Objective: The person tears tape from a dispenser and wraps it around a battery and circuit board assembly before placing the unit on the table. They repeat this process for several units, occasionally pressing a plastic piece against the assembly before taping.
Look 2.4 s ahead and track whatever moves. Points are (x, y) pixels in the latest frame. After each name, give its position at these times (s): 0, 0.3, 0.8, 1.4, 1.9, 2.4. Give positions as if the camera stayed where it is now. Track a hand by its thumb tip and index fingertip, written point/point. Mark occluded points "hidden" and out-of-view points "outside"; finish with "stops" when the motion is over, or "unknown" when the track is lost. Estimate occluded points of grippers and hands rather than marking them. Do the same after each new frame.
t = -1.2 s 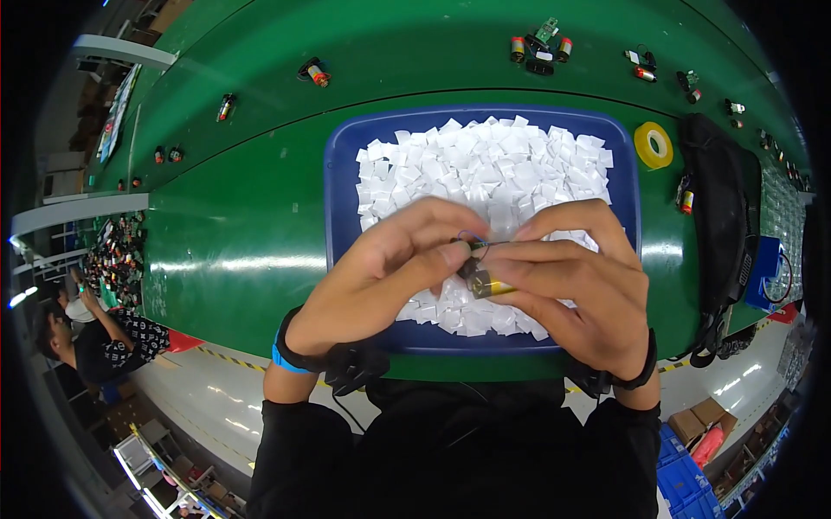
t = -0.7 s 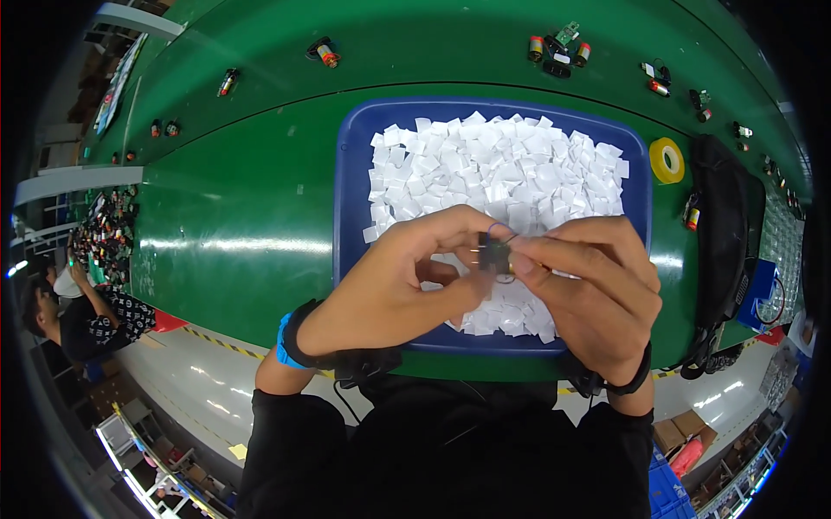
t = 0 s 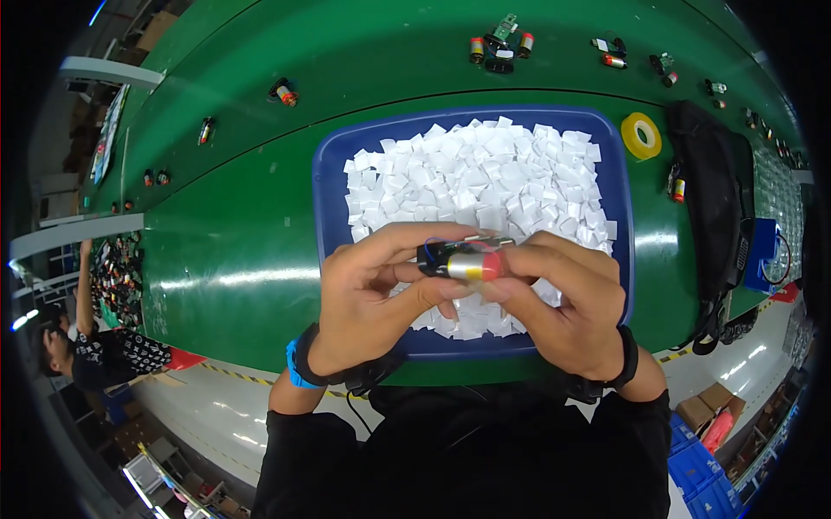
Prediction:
battery and circuit board assembly: (460, 261) (464, 272) (444, 138) (401, 82) (375, 53) (375, 53)
battery and circuit board assembly: (512, 35) (512, 35) (512, 35) (481, 45) (508, 197) (458, 219)
small white square pad: hidden hidden hidden hidden (511, 220) (480, 239)
left hand: (458, 285)/(462, 230) (468, 297)/(457, 240) (445, 160)/(440, 128) (477, 50)/(459, 31) (456, 210)/(487, 174) (421, 252)/(436, 248)
right hand: (483, 292)/(493, 262) (487, 292)/(481, 273) (502, 268)/(489, 269) (512, 258)/(534, 240) (513, 247)/(525, 201) (506, 252)/(510, 223)

